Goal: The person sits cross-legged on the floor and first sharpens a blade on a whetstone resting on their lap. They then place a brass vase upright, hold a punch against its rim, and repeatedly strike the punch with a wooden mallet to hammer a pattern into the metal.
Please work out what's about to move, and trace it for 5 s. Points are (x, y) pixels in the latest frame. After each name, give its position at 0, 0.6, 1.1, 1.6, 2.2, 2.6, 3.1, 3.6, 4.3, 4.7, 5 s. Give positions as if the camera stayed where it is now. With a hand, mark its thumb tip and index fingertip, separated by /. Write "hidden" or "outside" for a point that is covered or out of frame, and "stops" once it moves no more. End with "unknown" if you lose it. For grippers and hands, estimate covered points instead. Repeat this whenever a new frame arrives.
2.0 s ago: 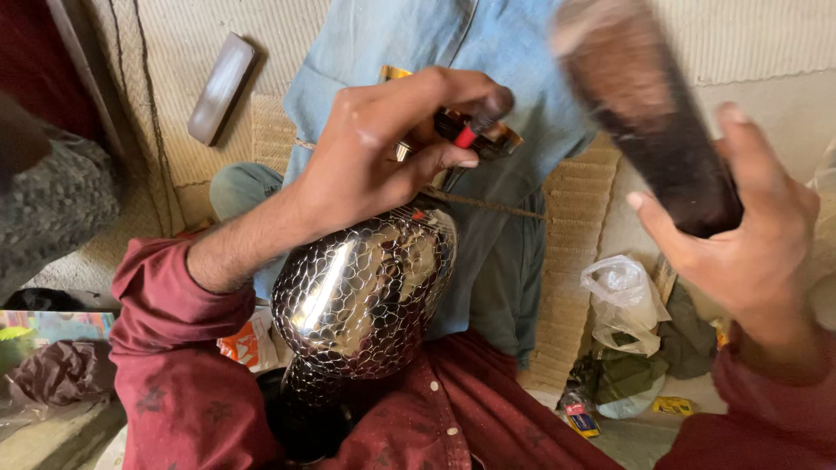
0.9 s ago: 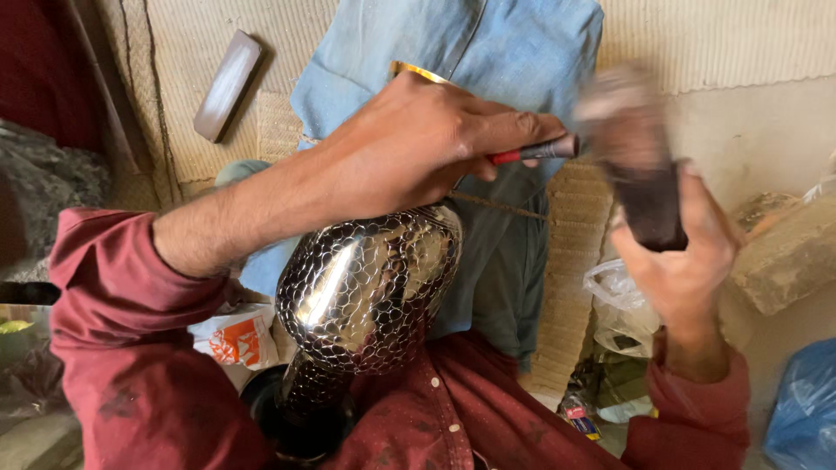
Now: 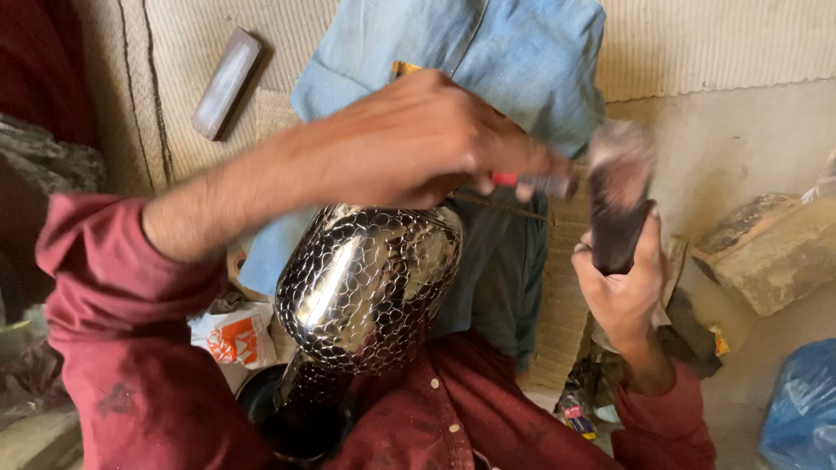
dark wooden mallet: (620, 193) (778, 139) (649, 83) (633, 92) (642, 102) (638, 125) (684, 140) (621, 229) (673, 206) (631, 194) (681, 131)
metal punch with red band: (520, 181) (485, 130) (475, 127) (465, 128) (472, 133) (486, 141) (521, 147) (544, 187) (512, 160) (513, 169) (493, 132)
left hand: (457, 182)/(561, 177) (469, 150)/(490, 98) (466, 153)/(471, 93) (467, 154)/(446, 113) (474, 159)/(452, 124) (482, 162)/(484, 125) (479, 148)/(563, 120) (503, 182)/(580, 171) (448, 161)/(544, 145) (479, 171)/(560, 147) (475, 155)/(515, 103)
right hand: (590, 250)/(653, 217) (673, 204)/(801, 154) (680, 170)/(717, 66) (712, 178)/(739, 64) (711, 184)/(750, 115) (685, 213)/(727, 133) (630, 216)/(701, 147) (558, 254)/(617, 229) (611, 244)/(704, 221) (646, 236)/(679, 220) (663, 200)/(720, 159)

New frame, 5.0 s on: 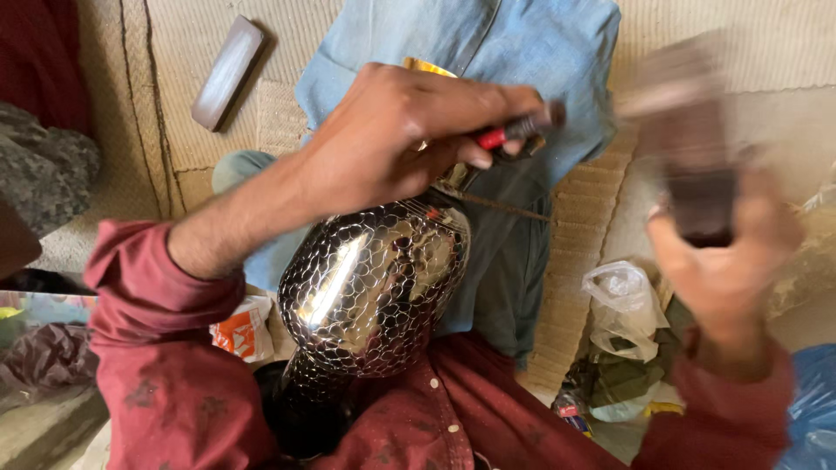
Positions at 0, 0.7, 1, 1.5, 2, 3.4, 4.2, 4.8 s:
dark wooden mallet: (690, 137) (631, 48) (684, 57) (792, 144) (637, 162) (646, 179) (663, 80) (595, 84)
metal punch with red band: (504, 133) (441, 108) (447, 102) (484, 128) (527, 148) (505, 136) (460, 120) (404, 78)
left hand: (484, 156)/(528, 106) (457, 135)/(426, 80) (474, 139)/(442, 76) (482, 159)/(482, 95) (498, 169)/(558, 126) (483, 164)/(534, 99) (458, 149)/(458, 87) (432, 113)/(396, 59)
right hand: (668, 206)/(728, 166) (707, 114)/outside (710, 119)/outside (689, 192)/(749, 135) (624, 225)/(680, 163) (621, 235)/(693, 210) (684, 160)/(721, 28) (705, 163)/(711, 81)

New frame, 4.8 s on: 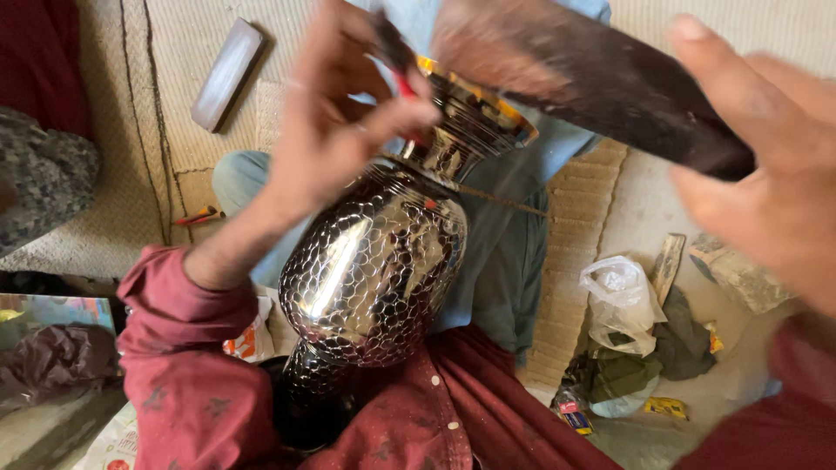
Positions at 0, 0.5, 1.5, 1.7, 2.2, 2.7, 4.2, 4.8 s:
dark wooden mallet: (588, 81) (525, 273) (446, 329) (435, 335) (522, 273) (606, 244) (785, 208) (653, 141)
metal punch with red band: (401, 74) (283, 144) (307, 126) (305, 127) (299, 115) (469, 105) (489, 120) (495, 124)
left hand: (429, 109)/(393, 56) (310, 157)/(276, 133) (330, 148)/(310, 103) (325, 156)/(308, 106) (327, 128)/(306, 79) (466, 141)/(478, 68) (473, 140)/(505, 85) (478, 141)/(524, 95)
right hand: (695, 156)/(698, 75) (477, 344)/(494, 264) (468, 385)/(465, 305) (463, 381)/(446, 325) (496, 316)/(506, 280) (514, 243)/(535, 240) (702, 206)/(735, 182) (665, 208)/(726, 172)

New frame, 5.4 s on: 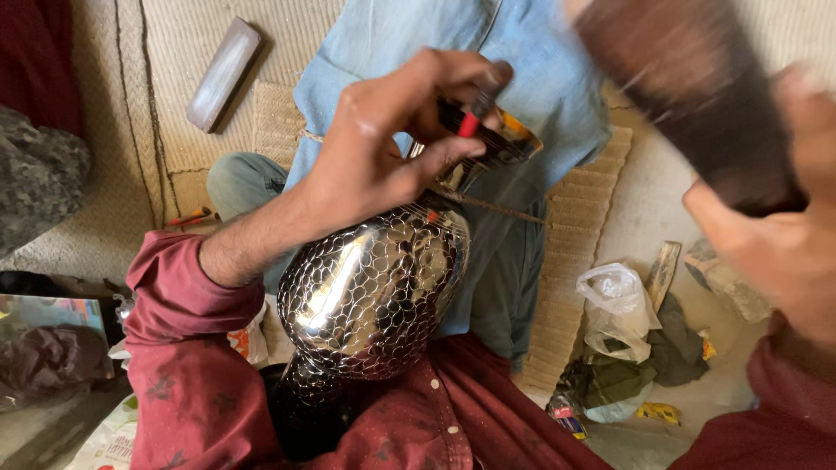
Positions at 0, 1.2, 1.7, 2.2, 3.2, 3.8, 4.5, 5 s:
dark wooden mallet: (692, 98) (763, 166) (668, 190) (668, 216) (708, 91) (751, 68) (617, 90) (790, 86)
metal punch with red band: (474, 115) (513, 141) (519, 168) (513, 190) (482, 120) (471, 125) (457, 126) (463, 129)
left hand: (468, 150)/(477, 73) (494, 170)/(547, 112) (484, 184)/(562, 149) (480, 195)/(570, 181) (464, 147)/(481, 85) (473, 153)/(467, 94) (472, 151)/(448, 89) (474, 154)/(447, 113)
right hand: (721, 175)/(729, 114) (687, 206)/(726, 188) (656, 225)/(748, 206) (644, 231)/(714, 201) (693, 160)/(748, 73) (711, 138)/(698, 101) (735, 162)/(696, 131) (723, 174)/(704, 113)

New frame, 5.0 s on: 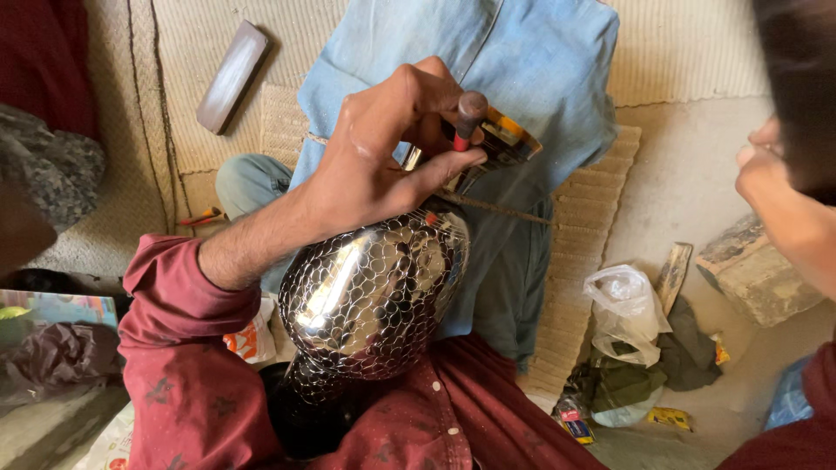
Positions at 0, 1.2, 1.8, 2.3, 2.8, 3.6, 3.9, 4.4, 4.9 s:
dark wooden mallet: (803, 85) (694, 188) (678, 198) (762, 250) (668, 121) (751, 14) (647, 47) (748, 78) (711, 116)
metal punch with red band: (464, 132) (536, 170) (528, 168) (507, 165) (482, 131) (419, 99) (448, 109) (464, 119) (502, 136)
left hand: (475, 157)/(447, 116) (490, 181)/(577, 155) (496, 166)/(579, 162) (470, 170)/(542, 140) (464, 147)/(509, 92) (446, 130)/(398, 80) (465, 147)/(448, 79) (473, 155)/(458, 90) (478, 165)/(511, 105)
right hand: (734, 175)/(713, 114) (639, 228)/(669, 216) (604, 243)/(684, 209) (689, 240)/(834, 223) (677, 189)/(744, 111) (689, 96)/outside (691, 101)/outside (723, 147)/(744, 109) (683, 186)/(747, 93)

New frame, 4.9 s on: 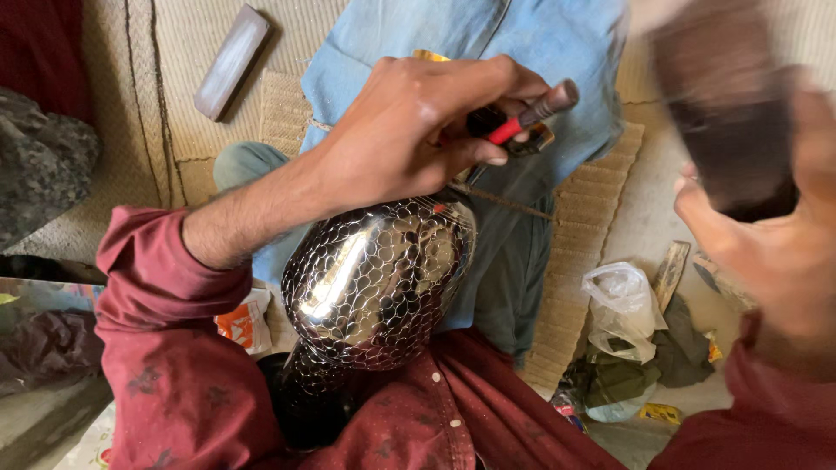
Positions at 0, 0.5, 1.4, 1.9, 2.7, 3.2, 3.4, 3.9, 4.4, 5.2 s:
dark wooden mallet: (725, 111) (657, 191) (622, 225) (763, 203) (673, 38) (766, 33) (713, 35) (594, 167) (463, 349) (444, 391)
metal punch with red band: (516, 125) (540, 167) (532, 195) (510, 129) (455, 96) (446, 94) (447, 91) (311, 93) (304, 134) (328, 124)
left hand: (489, 156)/(528, 94) (503, 181)/(582, 154) (489, 198)/(574, 190) (489, 162)/(532, 95) (468, 131)/(452, 67) (465, 129)/(427, 75) (465, 128)/(431, 72) (332, 97)/(299, 52) (339, 147)/(312, 100) (350, 145)/(335, 97)
right hand: (692, 181)/(764, 88) (616, 234)/(657, 218) (606, 245)/(654, 248) (679, 214)/(790, 184) (693, 105)/outside (737, 106)/(681, 12) (732, 84)/outside (531, 274)/(534, 256) (488, 405)/(468, 347) (481, 418)/(456, 363)

